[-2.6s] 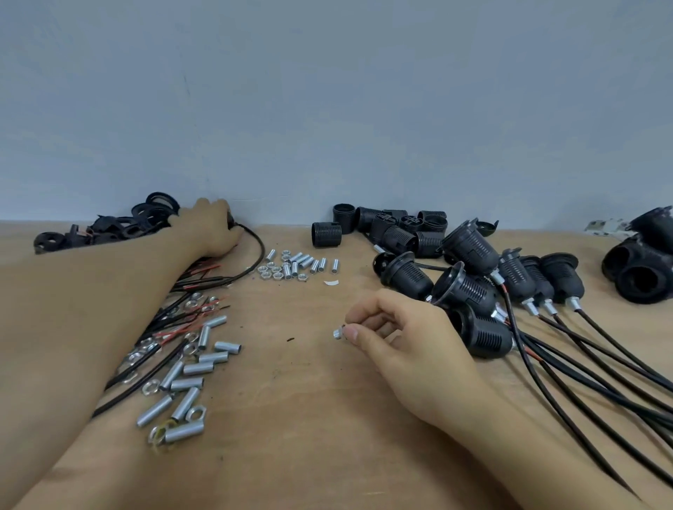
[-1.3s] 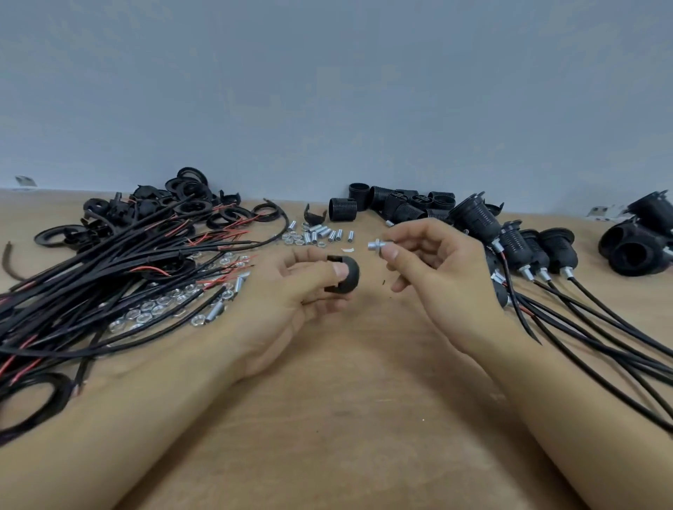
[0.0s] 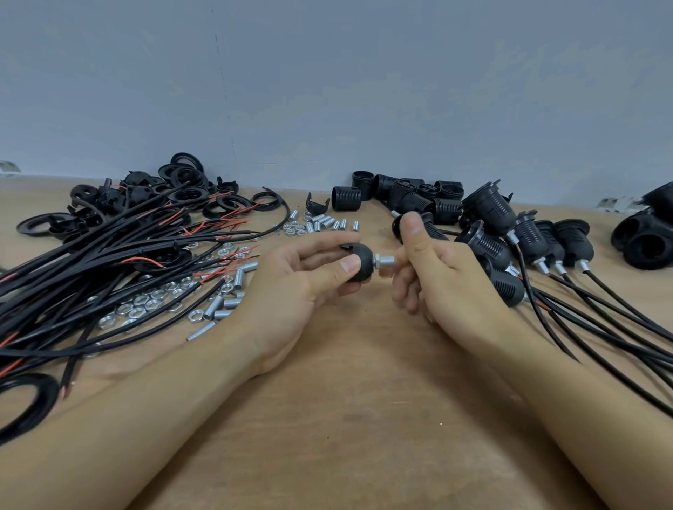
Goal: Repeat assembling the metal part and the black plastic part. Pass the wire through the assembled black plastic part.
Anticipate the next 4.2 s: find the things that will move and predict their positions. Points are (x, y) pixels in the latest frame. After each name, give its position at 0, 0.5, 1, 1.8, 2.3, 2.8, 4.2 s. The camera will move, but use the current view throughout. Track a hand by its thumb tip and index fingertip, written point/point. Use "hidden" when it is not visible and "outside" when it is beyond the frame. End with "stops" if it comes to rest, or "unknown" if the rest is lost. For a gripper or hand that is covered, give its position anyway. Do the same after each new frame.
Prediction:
threaded metal tube with nut: (385, 260) (382, 264) (383, 260) (376, 262) (369, 259) (384, 253) (409, 229)
black plastic dome cap: (360, 262) (360, 263) (359, 261) (360, 260) (357, 262) (369, 247) (401, 209)
left hand: (355, 265)/(361, 240) (355, 265)/(360, 242) (354, 263)/(360, 239) (355, 264)/(361, 236) (349, 271)/(362, 246) (191, 241)/(198, 238) (287, 207)/(301, 192)
right hand: (402, 214)/(388, 280) (383, 233)/(382, 290) (385, 226)/(388, 274) (379, 242)/(383, 282) (373, 246)/(384, 283) (388, 240)/(387, 279) (411, 229)/(394, 226)

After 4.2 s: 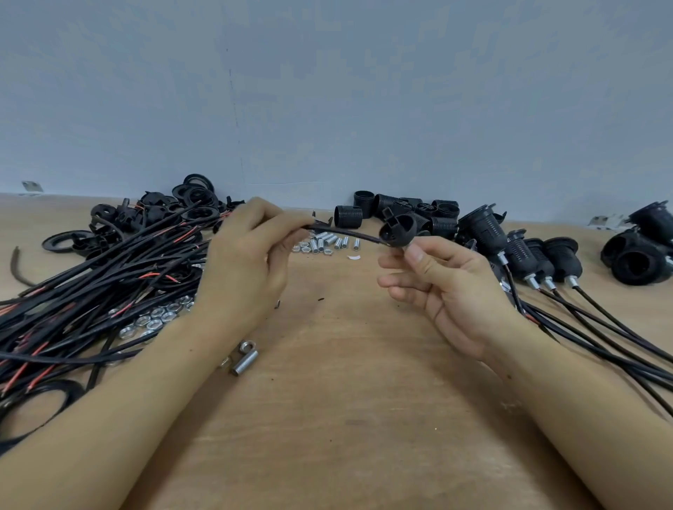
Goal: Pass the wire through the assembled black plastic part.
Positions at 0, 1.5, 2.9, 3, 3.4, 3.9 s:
threaded metal tube with nut: (405, 248) (372, 276) hidden hidden hidden hidden
black plastic dome cap: (397, 230) (353, 273) (413, 308) (403, 315) (407, 349) (410, 336)
black two-core cable: (331, 229) (328, 267) (369, 300) (365, 303) (371, 292) (394, 297)
left hand: (294, 228)/(306, 214) (327, 269)/(347, 222) (357, 297)/(357, 298) (365, 303)/(359, 308) (351, 274)/(354, 285) (339, 234)/(337, 249)
right hand: (407, 249)/(391, 246) (371, 279)/(360, 266) (380, 300)/(362, 296) (358, 308)/(354, 305) (361, 293)/(347, 291) (383, 264)/(385, 270)

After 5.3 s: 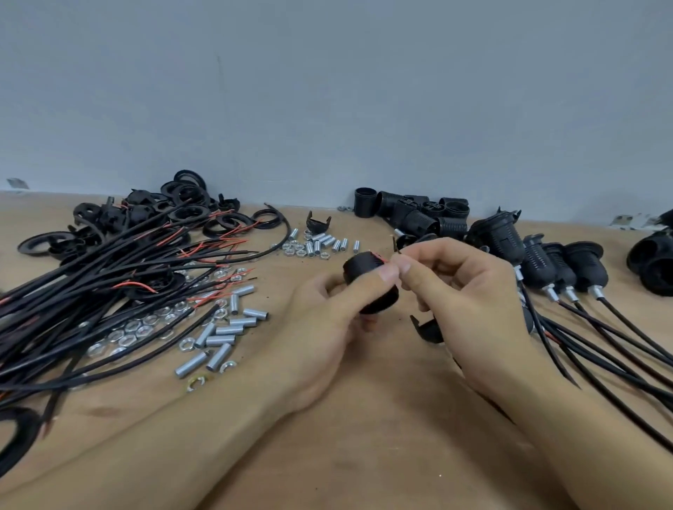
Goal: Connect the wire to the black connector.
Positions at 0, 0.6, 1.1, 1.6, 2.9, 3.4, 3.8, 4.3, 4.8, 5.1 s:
black plastic dome cap: (430, 330) (435, 347) (439, 345) (435, 353) hidden hidden (406, 389) (421, 381) (414, 386) (419, 381)
black two-core cable: (442, 305) (465, 374) (480, 387) (471, 379) (413, 309) (406, 323) (402, 329) (411, 350) (394, 335) (381, 318)
black threaded socket connector: (370, 282) (343, 302) (359, 337) (347, 304) (351, 305) (348, 310) (346, 318) (346, 306) (340, 290) (344, 293)
left hand: (397, 272)/(396, 274) (397, 287)/(363, 270) (388, 357)/(382, 261) (388, 308)/(358, 289) (375, 309)/(354, 286) (379, 319)/(356, 297) (373, 330)/(359, 309) (372, 316)/(357, 296) (364, 291)/(341, 268) (361, 298)/(345, 273)
right hand: (393, 259)/(393, 264) (383, 277)/(385, 278) (402, 260)/(410, 264) (397, 271)/(391, 293) (353, 290)/(359, 289) (346, 306)/(351, 313) (346, 320)/(348, 323) (379, 276)/(352, 305) (359, 294)/(359, 297) (362, 292)/(362, 298)

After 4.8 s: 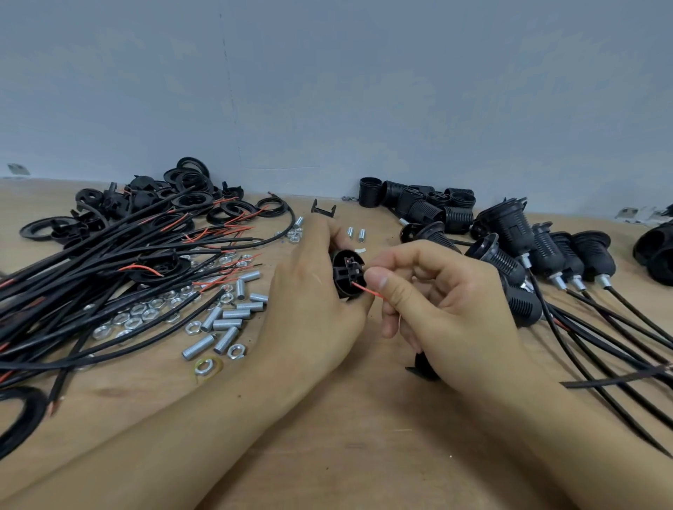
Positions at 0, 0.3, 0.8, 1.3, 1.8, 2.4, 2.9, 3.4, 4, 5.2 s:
black plastic dome cap: (425, 366) (430, 361) (437, 363) (443, 366) (450, 368) (452, 369) (455, 369) (465, 374) (453, 374) (457, 364)
black two-core cable: (405, 315) (392, 299) (420, 307) (420, 308) (395, 315) (392, 323) (492, 385) (512, 389) (383, 311) (388, 313)
black threaded socket connector: (348, 274) (352, 278) (357, 288) (356, 290) (363, 302) (365, 311) (362, 297) (366, 305) (362, 300) (367, 306)
left hand: (373, 275)/(351, 250) (369, 282)/(355, 255) (365, 289)/(363, 262) (370, 297)/(363, 269) (384, 308)/(375, 284) (386, 321)/(378, 299) (382, 309)/(370, 290) (385, 315)/(379, 294) (381, 312)/(373, 295) (393, 319)/(386, 300)
right hand: (369, 276)/(370, 278) (373, 273)/(373, 278) (370, 285)/(372, 294) (369, 291)/(366, 292) (376, 290)/(373, 303) (373, 296)/(375, 312) (378, 283)/(377, 295) (378, 290)/(386, 316) (371, 289)/(375, 302) (376, 296)/(379, 291)

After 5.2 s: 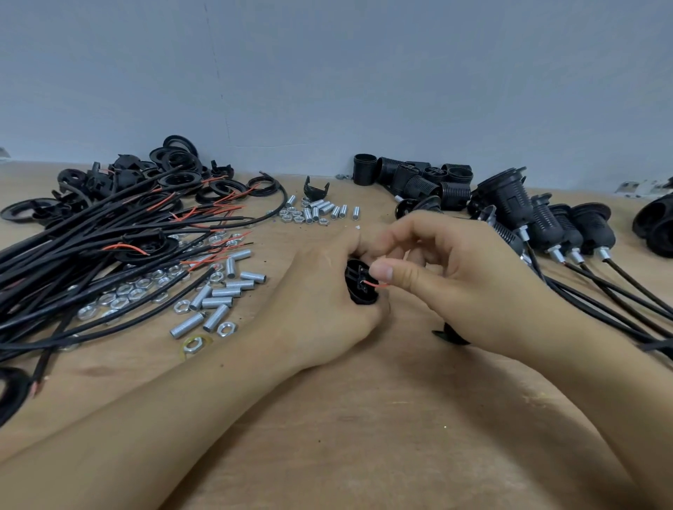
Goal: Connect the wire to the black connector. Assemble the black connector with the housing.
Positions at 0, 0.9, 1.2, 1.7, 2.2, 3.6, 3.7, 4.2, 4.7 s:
threaded metal tube with nut: hidden hidden hidden hidden (478, 336) (436, 291) (438, 299) (450, 295) hidden
black plastic dome cap: (452, 334) (451, 338) (450, 335) (449, 331) (453, 320) (410, 280) (411, 287) (423, 289) (410, 294)
black two-core cable: (381, 285) (414, 259) (424, 276) (420, 260) (506, 350) (486, 324) (489, 329) (493, 317) (490, 322)
black threaded socket connector: (361, 281) (362, 283) (363, 286) (368, 276) (353, 268) (350, 273) (350, 278) (359, 282) (367, 286)
left hand: (387, 294)/(380, 273) (386, 297)/(385, 269) (380, 299)/(382, 276) (388, 308)/(395, 255) (399, 265)/(381, 263) (384, 274)/(377, 268) (383, 278)/(374, 271) (398, 286)/(391, 273) (391, 310)/(405, 259)
right hand: (369, 268)/(372, 263) (373, 271)/(375, 282) (372, 277)/(371, 288) (376, 269)/(384, 273) (401, 206)/(394, 216) (406, 270)/(381, 256) (405, 270)/(379, 259) (412, 256)/(381, 254) (394, 291)/(387, 268)

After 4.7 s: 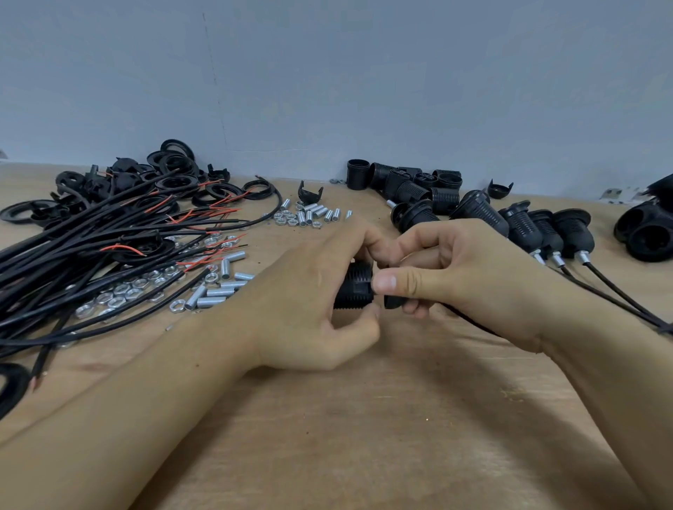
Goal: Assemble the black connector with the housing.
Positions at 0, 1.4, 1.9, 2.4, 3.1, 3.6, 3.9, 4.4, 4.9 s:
black plastic dome cap: (394, 293) (386, 289) (373, 286) (371, 275) (379, 251) (377, 252) (381, 249) stops
black two-core cable: (468, 320) (458, 336) (433, 347) (448, 343) (450, 335) (443, 326) (444, 329) (447, 331) (451, 336)
black threaded socket connector: (354, 286) (365, 283) (349, 276) (357, 272) (357, 238) (353, 238) (358, 234) stops
black plastic ring: (258, 189) (258, 189) (258, 189) (258, 189) (258, 189) (282, 160) (301, 137) (311, 205) (331, 224)
right hand: (378, 290)/(374, 270) (380, 286)/(354, 298) (377, 282)/(335, 287) (373, 268)/(343, 277) (382, 244)/(361, 246) (380, 241)/(356, 247) (383, 240)/(358, 244) (386, 231)/(359, 238) (385, 243)/(369, 231)

